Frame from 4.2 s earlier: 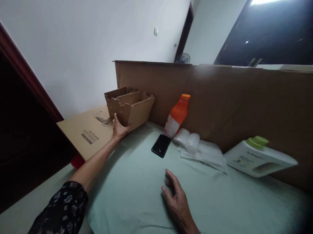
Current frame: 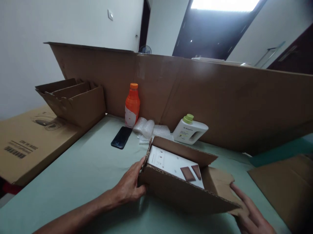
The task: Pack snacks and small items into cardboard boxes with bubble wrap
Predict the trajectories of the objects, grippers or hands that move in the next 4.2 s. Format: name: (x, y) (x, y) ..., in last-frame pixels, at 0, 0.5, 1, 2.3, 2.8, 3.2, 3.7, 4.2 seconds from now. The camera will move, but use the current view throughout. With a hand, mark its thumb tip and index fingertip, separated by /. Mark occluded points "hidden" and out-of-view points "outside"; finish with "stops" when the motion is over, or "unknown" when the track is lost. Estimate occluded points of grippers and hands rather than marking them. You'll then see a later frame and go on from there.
cardboard box with white snack carton: (183, 177) (177, 170) (177, 170) (177, 170) (177, 170) (177, 170) (169, 173) (173, 157)
bubble wrap strip: (149, 129) (149, 129) (125, 130) outside outside outside outside outside
left hand: (144, 187)/(148, 156) (136, 147)/(142, 132) (121, 126)/(123, 127) (136, 204)/(140, 185) (153, 216)/(158, 198) (107, 202)/(112, 188) (144, 185)/(144, 166) outside/(135, 222)

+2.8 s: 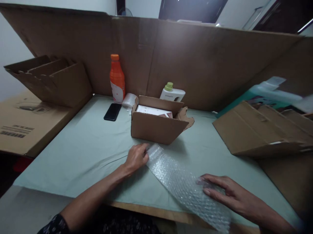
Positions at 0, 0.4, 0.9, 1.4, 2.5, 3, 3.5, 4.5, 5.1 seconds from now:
bubble wrap strip: (186, 185) (153, 169) (153, 169) (151, 168) (150, 168) (153, 182) (144, 191) (142, 163) (142, 164)
left hand: (146, 155)/(149, 145) (111, 151)/(113, 145) (137, 138)/(136, 127) (126, 170)/(133, 160) (122, 146)/(122, 132) (119, 151)/(121, 148) (119, 196)/(137, 182) (132, 181)/(136, 168) (132, 173)/(136, 163)
right hand: (204, 188)/(197, 179) (181, 157)/(180, 151) (165, 140)/(165, 137) (148, 170)/(144, 162) (179, 152)/(179, 144) (186, 196)/(183, 186) (161, 229)/(148, 216) (153, 185)/(148, 177) (150, 185)/(146, 176)

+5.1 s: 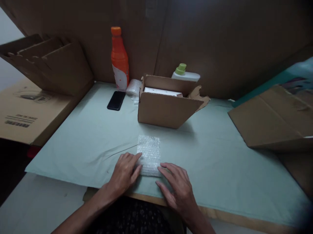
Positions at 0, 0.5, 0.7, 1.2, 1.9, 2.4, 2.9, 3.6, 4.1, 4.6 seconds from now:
cardboard box with white snack carton: (167, 103) (167, 103) (167, 103) (167, 103) (168, 106) (169, 105) (168, 105) (140, 115) (150, 121) (117, 113)
bubble wrap strip: (149, 156) (146, 168) (146, 177) (159, 174) (197, 88) (191, 91) (166, 109) stops
left hand: (139, 164)/(143, 155) (138, 176)/(131, 159) (143, 176)/(137, 155) (154, 183)/(159, 173) (148, 101)/(153, 101) (150, 101)/(155, 98) (142, 116)/(136, 99) (119, 130)/(114, 119) (122, 146)/(112, 115) unknown
right hand: (158, 178)/(154, 168) (155, 174)/(150, 170) (158, 179)/(158, 162) (168, 180)/(162, 164) (203, 92)/(200, 87) (186, 95)/(186, 96) (202, 113)/(201, 107) (160, 130)/(161, 127) (166, 135)/(169, 129) (132, 122)/(135, 117)

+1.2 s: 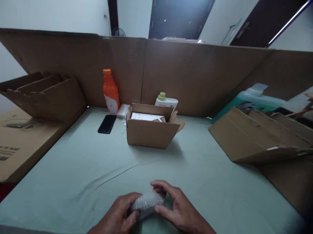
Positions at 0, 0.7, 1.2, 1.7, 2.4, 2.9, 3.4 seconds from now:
cardboard box with white snack carton: (152, 127) (153, 129) (153, 128) (153, 127) (127, 140) (137, 144) (105, 138)
bubble wrap strip: (147, 203) (168, 117) (166, 118) (147, 135) stops
left hand: (143, 216)/(148, 202) (134, 126)/(138, 125) (135, 126)/(140, 123) (130, 139)/(124, 124) (106, 157)/(102, 144) (109, 173)/(100, 140) unknown
right hand: (157, 209)/(150, 190) (177, 117)/(176, 113) (166, 119)/(167, 119) (180, 135)/(180, 129) (146, 153)/(147, 149) (153, 157)/(156, 150) (119, 146)/(123, 141)

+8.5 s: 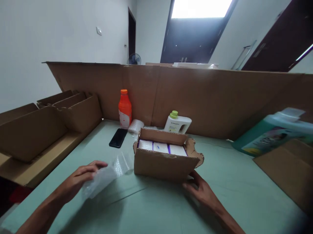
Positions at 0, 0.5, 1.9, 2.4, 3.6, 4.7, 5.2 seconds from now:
cardboard box with purple tissue packs: (164, 157) (158, 149) stops
bubble wrap strip: (107, 175) (110, 169) (155, 205) (160, 210) (148, 205) (152, 211) (165, 161)
left hand: (99, 174)/(98, 177) (104, 161)/(113, 161) (126, 203)/(131, 196) (129, 212)/(135, 207) (128, 198)/(132, 181) (135, 204)/(138, 187) (138, 154)/(140, 152)
right hand: (183, 180)/(181, 169) (173, 174)/(174, 168) (192, 227)/(186, 218) (209, 223)/(210, 225) (161, 210)/(158, 202) (176, 213)/(174, 208) (194, 165)/(191, 160)

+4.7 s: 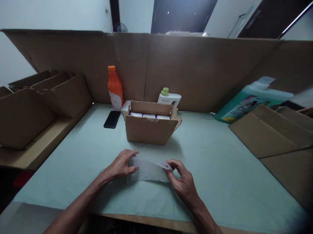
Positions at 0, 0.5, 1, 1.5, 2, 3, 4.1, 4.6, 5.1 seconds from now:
cardboard box with purple tissue packs: (151, 124) (151, 124) (151, 124) (151, 124) (155, 122) (136, 133) (31, 122) hidden hidden
bubble wrap strip: (149, 170) (158, 129) (154, 117) (152, 115) (154, 112) (154, 112) (154, 112) hidden hidden
left hand: (135, 167)/(137, 155) (133, 124)/(135, 123) (142, 115)/(141, 115) (141, 106)/(143, 108) (141, 130)/(134, 115) (113, 162)/(105, 131) (29, 144)/(4, 143) (108, 152)/(105, 144) unknown
right hand: (168, 167)/(167, 164) (182, 127)/(180, 124) unknown

